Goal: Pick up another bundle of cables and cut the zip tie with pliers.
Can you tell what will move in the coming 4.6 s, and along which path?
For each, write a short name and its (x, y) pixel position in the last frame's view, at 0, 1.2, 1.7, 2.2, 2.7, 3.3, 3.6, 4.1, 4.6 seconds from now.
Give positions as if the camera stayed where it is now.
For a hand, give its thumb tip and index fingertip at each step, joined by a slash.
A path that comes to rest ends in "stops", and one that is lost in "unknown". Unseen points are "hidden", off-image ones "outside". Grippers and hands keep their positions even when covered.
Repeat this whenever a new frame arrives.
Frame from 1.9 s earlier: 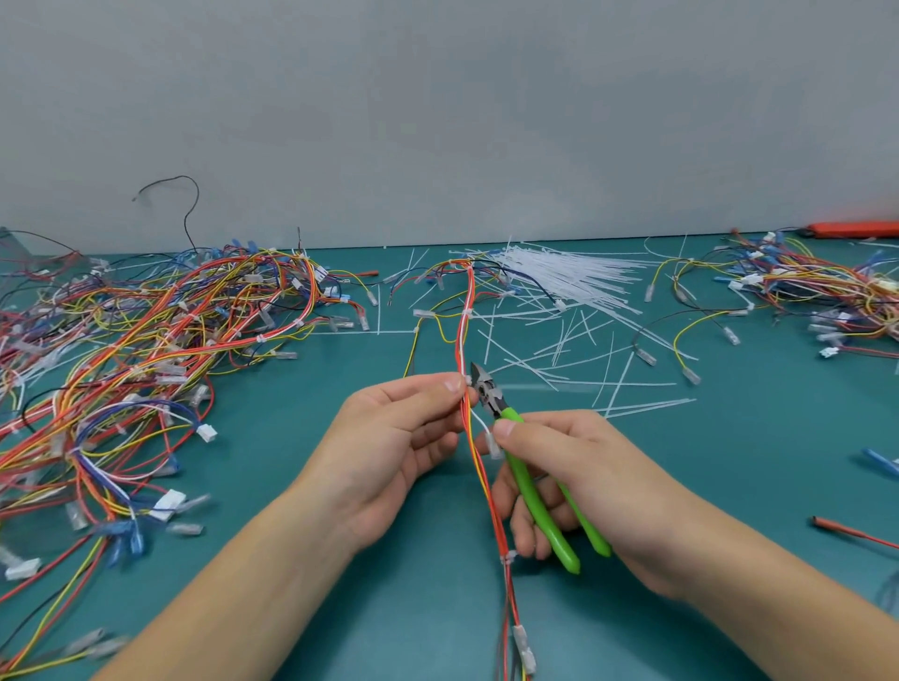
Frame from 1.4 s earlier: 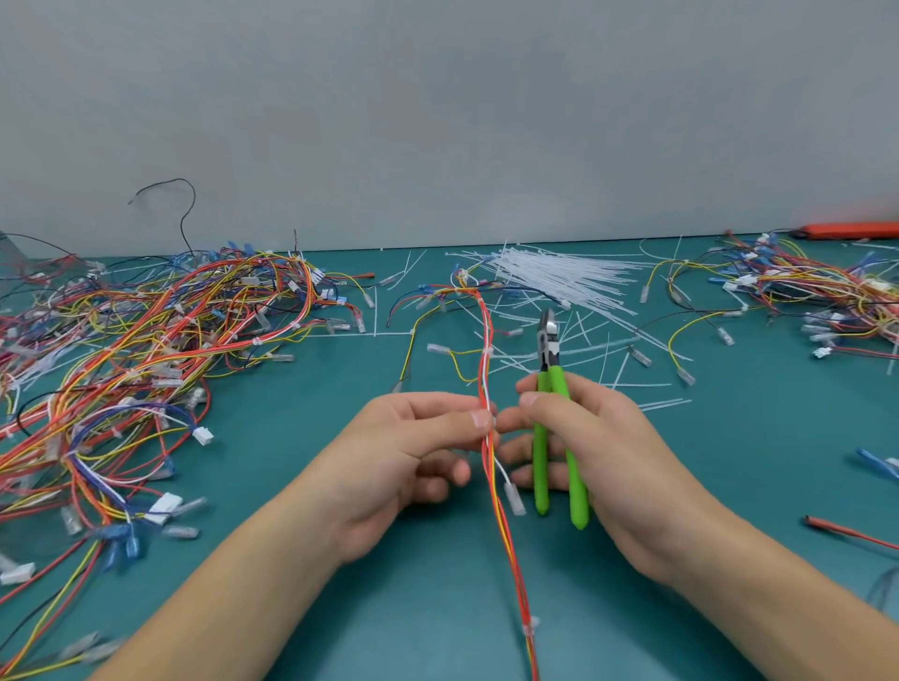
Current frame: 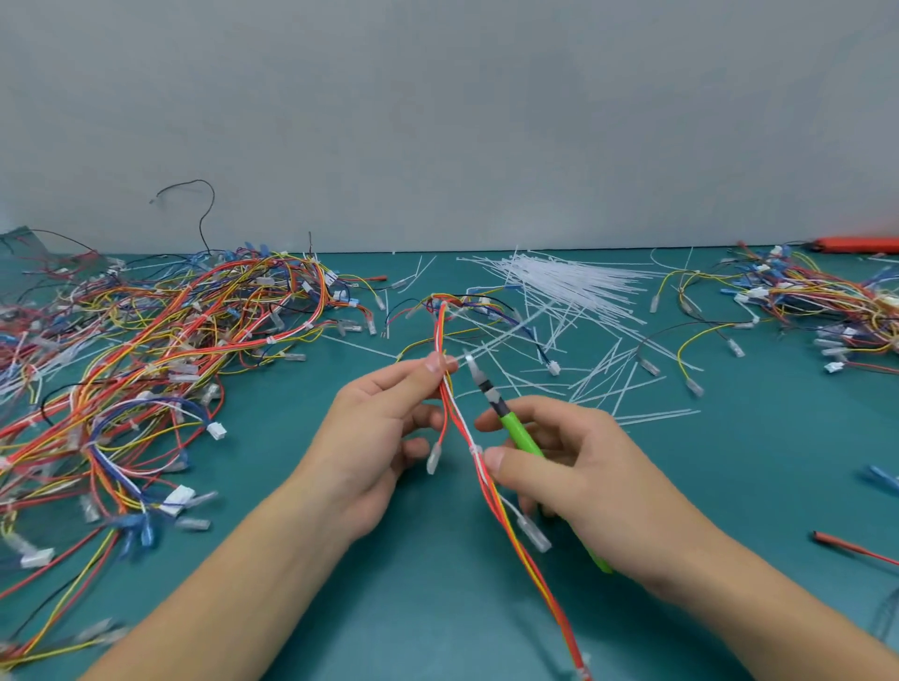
multicolored cable bundle: (465, 433) (476, 429) (485, 432) (472, 442) (518, 478) (500, 488) (508, 488) (504, 492) (497, 492)
green-handled cutting pliers: (527, 445) (535, 461) (537, 461) (546, 438) (565, 417) (536, 428) (555, 420) (550, 422) (549, 430)
left hand: (447, 365)/(463, 370) (451, 362)/(460, 376) (463, 376)/(472, 384) (463, 380)/(471, 396) (521, 467)/(513, 503) (498, 412)/(469, 402) (500, 416)/(487, 413) (507, 406)/(493, 438) (485, 396)/(486, 417)
right hand: (486, 459)/(476, 432) (495, 431)/(494, 472) (496, 429)/(497, 470) (514, 407)/(506, 434) (511, 433)/(520, 404) (494, 455)/(490, 429) (495, 452)/(510, 417) (502, 443)/(502, 424) (509, 423)/(495, 431)

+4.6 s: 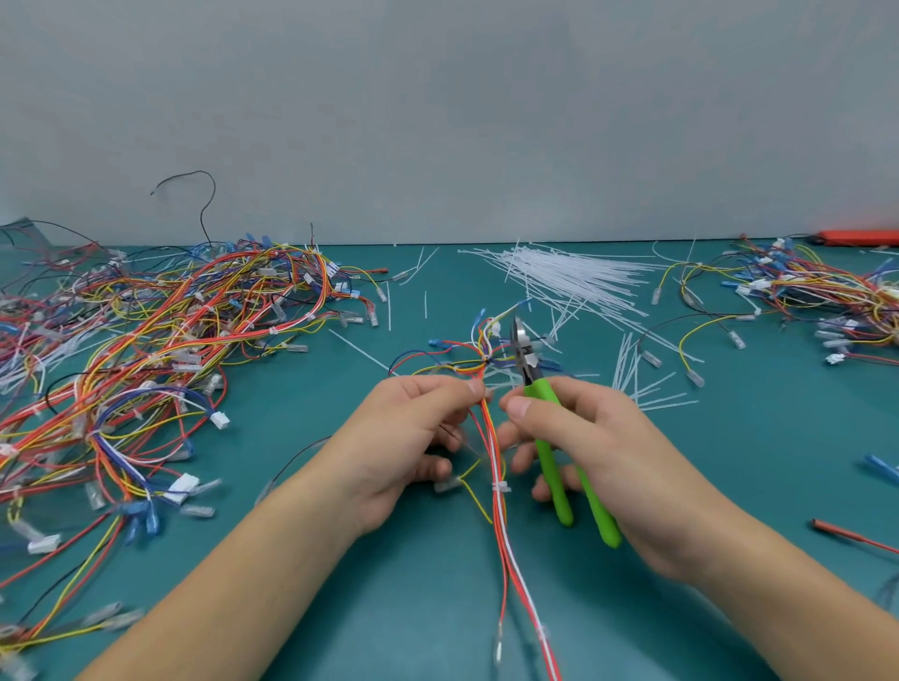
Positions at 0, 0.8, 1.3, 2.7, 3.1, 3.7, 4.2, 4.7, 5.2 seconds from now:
multicolored cable bundle: (499, 480) (497, 460) (497, 471) (499, 489) (465, 491) (437, 500) (449, 484) (452, 467) (451, 462)
green-handled cutting pliers: (551, 418) (543, 433) (543, 445) (588, 396) (543, 397) (557, 404) (562, 385) (559, 437) (565, 432)
left hand: (487, 385)/(488, 406) (472, 365)/(478, 373) (473, 374)/(476, 387) (491, 384)/(465, 375) (488, 380)/(481, 369) (480, 388)/(480, 412) (446, 350)/(455, 355) (415, 325)/(425, 334) (401, 320)/(415, 339)
right hand: (512, 411)/(497, 420) (509, 420)/(501, 446) (501, 417)/(505, 465) (551, 374)/(541, 360) (511, 400)/(492, 369) (516, 401)/(503, 379) (530, 397)/(532, 359) (511, 411)/(500, 419) (519, 408)/(506, 415)

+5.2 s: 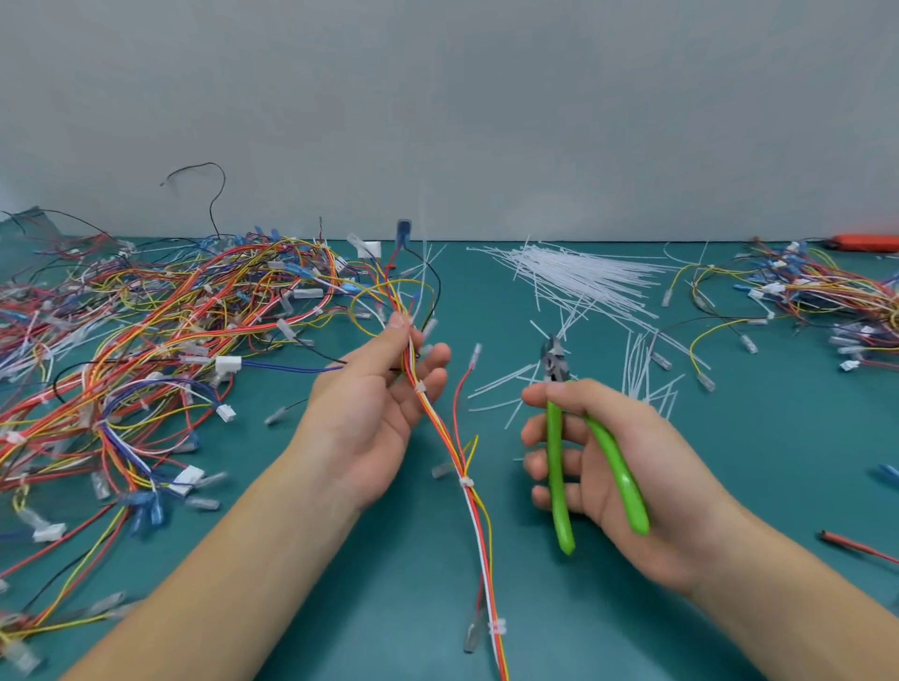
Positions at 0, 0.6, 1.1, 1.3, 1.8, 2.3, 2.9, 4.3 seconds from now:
multicolored cable bundle: (458, 461) (482, 487) (485, 490) (487, 495) (486, 497) (484, 498) (482, 496) (588, 484)
green-handled cutting pliers: (576, 433) (542, 455) (539, 456) (540, 458) (541, 460) (541, 464) (574, 432) (618, 403)
left hand: (410, 315)/(424, 335) (474, 346)/(477, 349) (473, 348)/(479, 354) (482, 353)/(487, 360) (486, 359)/(490, 358) (483, 366)/(491, 367) (478, 367)/(484, 364) (456, 372)/(446, 353)
right hand: (529, 407)/(515, 415) (496, 427)/(480, 431) (494, 431)/(478, 434) (494, 429)/(483, 443) (495, 424)/(497, 459) (498, 421)/(481, 447) (545, 380)/(531, 402) (592, 383)/(588, 387)

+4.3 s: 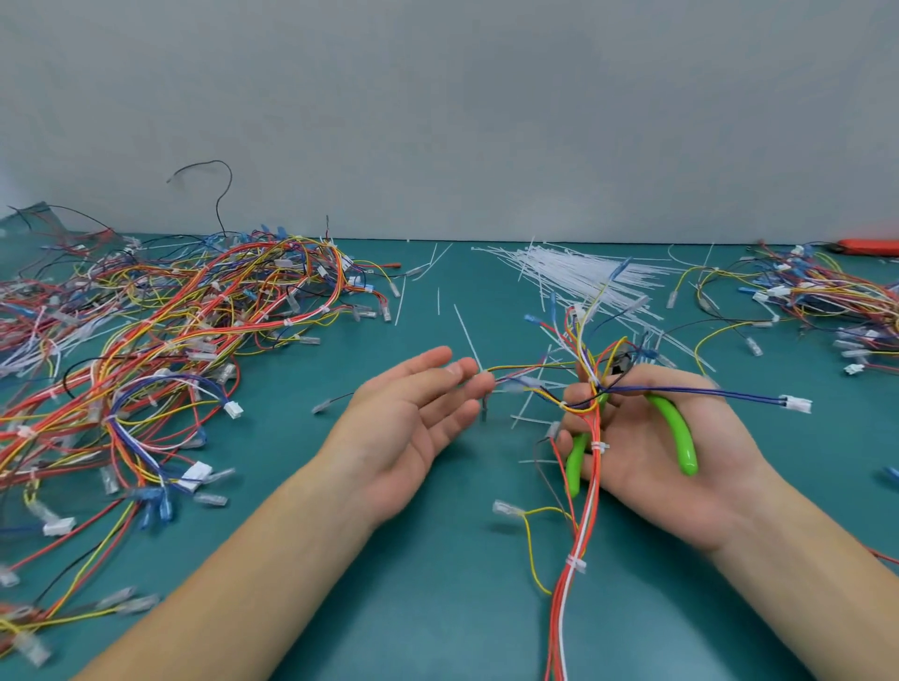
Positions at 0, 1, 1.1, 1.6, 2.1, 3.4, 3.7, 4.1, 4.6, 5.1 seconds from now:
multicolored cable bundle: (594, 484) (564, 490) (565, 491) (565, 489) (571, 489) (629, 495) (624, 478) (615, 492) (614, 504) (614, 500)
green-handled cutting pliers: (625, 404) (606, 417) (607, 418) (610, 416) (604, 420) (644, 407) (654, 396) (772, 383) (707, 387) (631, 391)
left hand: (464, 372)/(453, 353) (519, 388)/(535, 420) (524, 391)/(540, 419) (522, 429)/(532, 420) (530, 417)/(543, 402) (427, 402)/(437, 353) (417, 407)/(436, 406) (415, 399)/(405, 409) (506, 384)/(505, 393) (510, 389)/(508, 398)
right hand: (599, 385)/(595, 388) (563, 403)/(550, 397) (563, 406)/(556, 398) (567, 404)/(562, 400) (560, 408)/(547, 401) (605, 391)/(619, 391) (615, 376)/(611, 375) (779, 320)/(778, 322) unknown

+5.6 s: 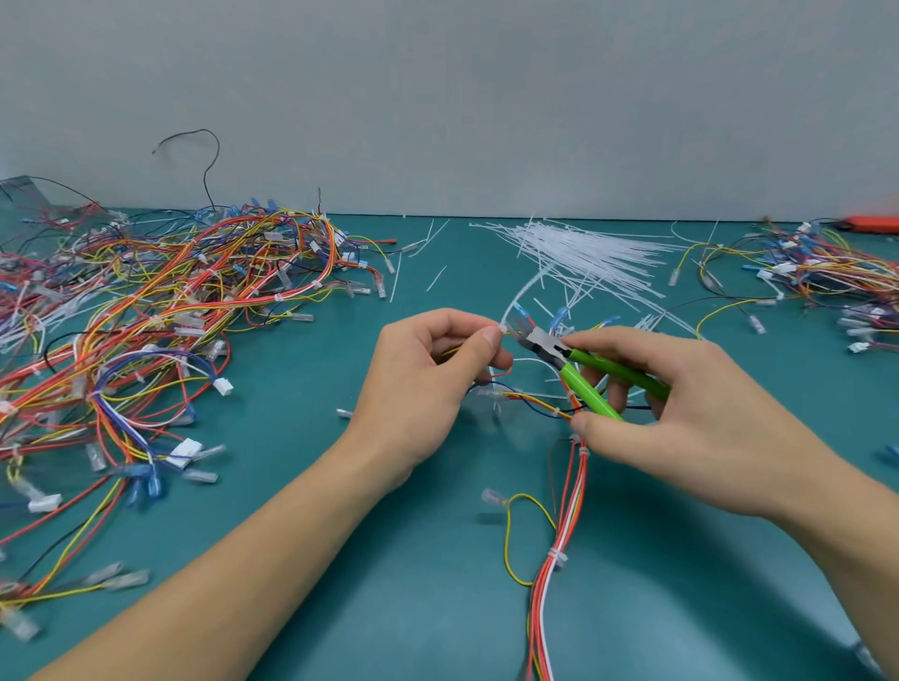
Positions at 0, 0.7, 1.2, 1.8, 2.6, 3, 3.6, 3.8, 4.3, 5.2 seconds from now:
multicolored cable bundle: (582, 470) (580, 474) (546, 474) (537, 478) (545, 460) (551, 467) (614, 389) (628, 304) (555, 156) (525, 184)
green-handled cutting pliers: (583, 376) (578, 376) (715, 333) (761, 381) (833, 395) (833, 395) (833, 395) (833, 395) (833, 395) hidden
left hand: (490, 335)/(499, 343) (491, 345)/(498, 353) (439, 320)/(447, 326) (432, 337)/(436, 341) (454, 357)/(452, 373) (468, 355)/(471, 374) (458, 262)/(470, 270) (463, 142)/(480, 154) (495, 69)/(514, 80) (506, 108)/(533, 105)
right hand: (578, 422)/(556, 353) (568, 402)/(539, 362) (666, 337)/(691, 314) (708, 396)/(750, 376) (663, 339)/(658, 352) (530, 427)/(565, 426) (595, 289)/(591, 306) (633, 138)/(610, 157) (595, 50)/(589, 18) (594, 99)/(597, 67)

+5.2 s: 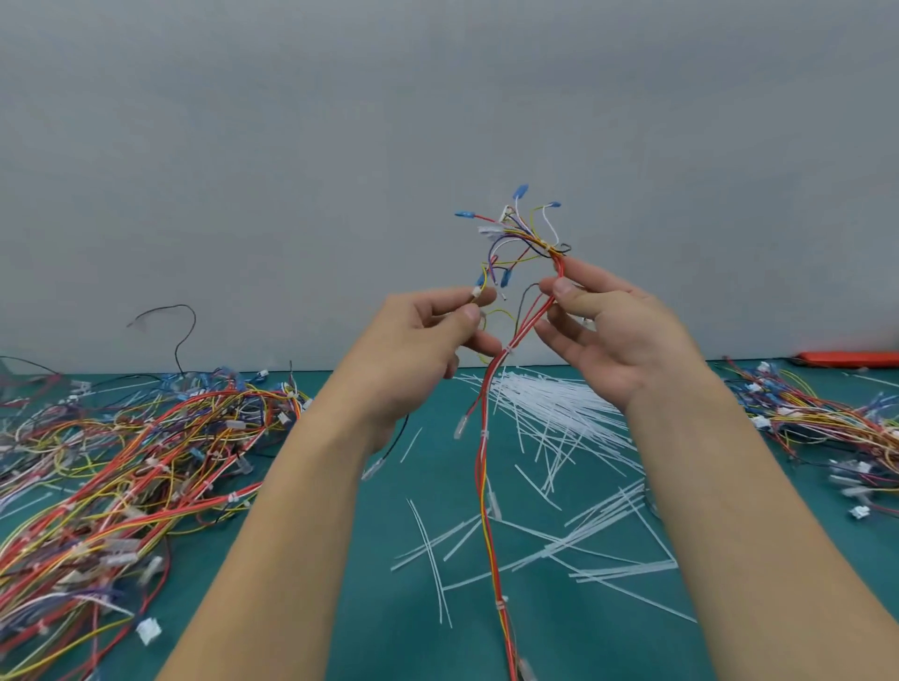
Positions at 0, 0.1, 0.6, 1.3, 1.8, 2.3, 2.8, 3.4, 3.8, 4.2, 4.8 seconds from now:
multicolored cable bundle: (493, 368) (497, 364) (517, 356) (501, 345) (512, 334) (517, 338) (479, 326) (488, 343) (497, 348) (522, 395) (484, 403)
left hand: (468, 308)/(493, 303) (467, 294)/(494, 305) (438, 295)/(489, 295) (495, 294)/(531, 349) (511, 368)/(536, 346) (515, 373)/(551, 333) (496, 356)/(511, 343) (461, 461)/(501, 377) (473, 408)/(476, 412) (533, 351)/(527, 350) (502, 340)/(511, 340)
right hand: (549, 291)/(547, 265) (553, 289)/(552, 266) (582, 277)/(573, 257) (578, 279)/(565, 275) (630, 300)/(627, 289) (640, 292)/(643, 281) (608, 292)/(605, 284) (609, 279)/(634, 263) (602, 289)/(643, 273) (528, 304)/(543, 291) (508, 284)/(520, 249)

